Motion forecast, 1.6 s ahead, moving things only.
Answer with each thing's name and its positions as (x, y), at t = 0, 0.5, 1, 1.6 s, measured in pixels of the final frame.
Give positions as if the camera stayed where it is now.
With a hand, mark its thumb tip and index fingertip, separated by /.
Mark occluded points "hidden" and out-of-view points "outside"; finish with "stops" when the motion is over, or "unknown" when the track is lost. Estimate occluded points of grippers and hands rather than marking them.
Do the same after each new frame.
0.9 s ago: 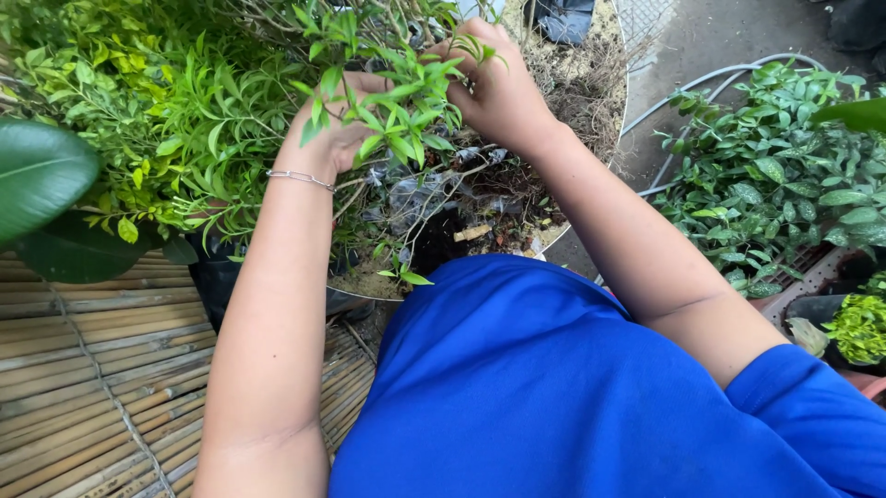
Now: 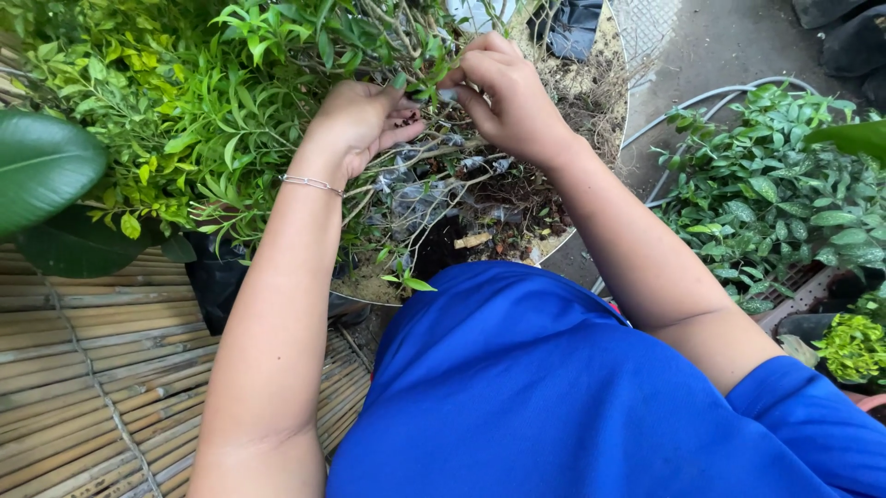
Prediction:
small grey plastic strip: (446, 94) (415, 100) (421, 109) (413, 95)
right hand: (458, 94)/(455, 87) (462, 127)/(433, 119) (448, 111)/(444, 99) (431, 98)/(425, 84)

